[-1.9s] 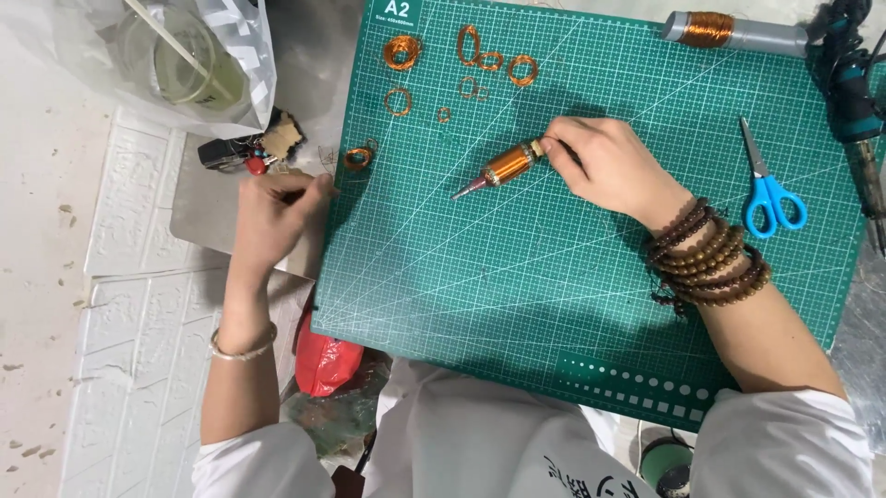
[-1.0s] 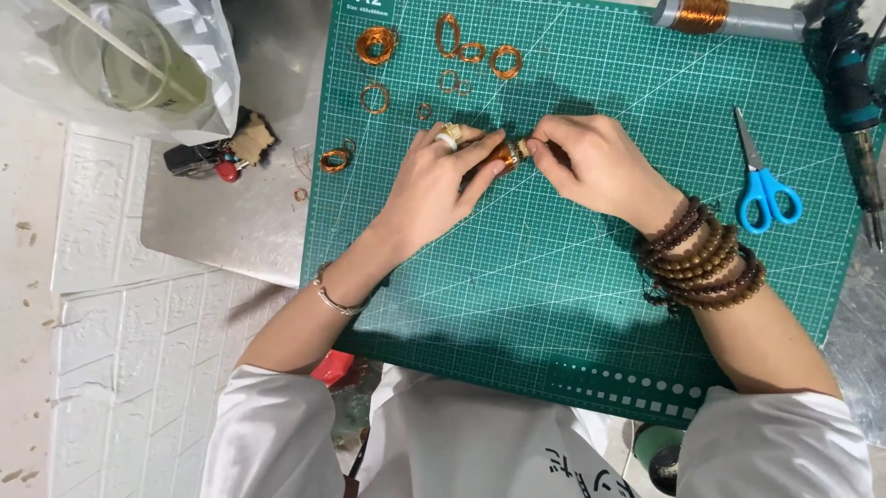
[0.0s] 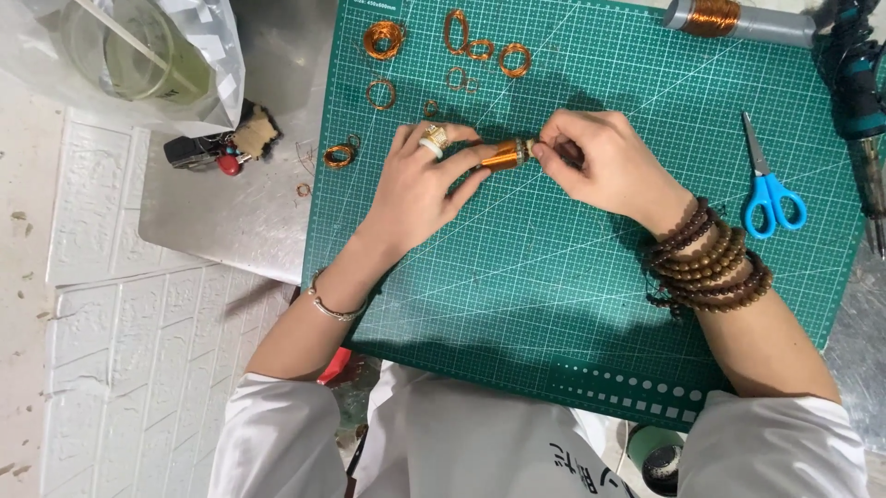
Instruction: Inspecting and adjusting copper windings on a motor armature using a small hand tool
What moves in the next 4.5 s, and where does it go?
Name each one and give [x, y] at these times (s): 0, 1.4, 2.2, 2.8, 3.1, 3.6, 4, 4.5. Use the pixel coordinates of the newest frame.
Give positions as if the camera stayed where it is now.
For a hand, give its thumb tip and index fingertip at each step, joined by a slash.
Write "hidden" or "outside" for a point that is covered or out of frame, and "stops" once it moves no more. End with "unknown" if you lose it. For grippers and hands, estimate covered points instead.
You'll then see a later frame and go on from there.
left hand: [487, 171]/[490, 157] [471, 177]/[478, 156] [462, 156]/[463, 159] [451, 162]/[453, 165] [448, 164]/[451, 167] [444, 163]/[445, 162] [442, 164]/[442, 162] [475, 168]/[482, 162]
right hand: [542, 149]/[550, 160] [541, 156]/[547, 157] [552, 150]/[558, 158] [562, 152]/[568, 161] [568, 151]/[578, 165] [580, 149]/[588, 161] [580, 141]/[580, 150] [507, 158]/[497, 161]

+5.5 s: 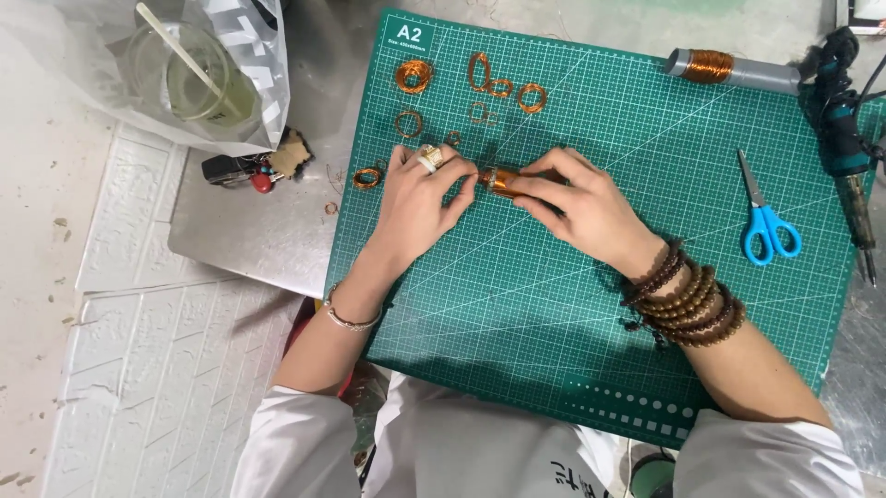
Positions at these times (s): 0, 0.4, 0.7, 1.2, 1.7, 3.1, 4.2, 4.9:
copper-wound motor armature: [507, 183] [508, 188] [506, 189] [506, 191] [518, 180] [542, 177] [558, 172] [579, 172]
left hand: [472, 173]/[476, 175] [474, 164]/[475, 166] [487, 166]/[492, 169] [449, 150]/[458, 151] [526, 218]/[502, 134] [523, 193]/[526, 190] [560, 184]/[568, 178] [571, 181]/[580, 176]
right hand: [516, 199]/[512, 190] [513, 213]/[516, 204] [509, 194]/[507, 181] [517, 190]/[508, 185] [532, 185]/[521, 179] [572, 195]/[565, 191] [584, 176]/[582, 181] [586, 178]/[594, 185]

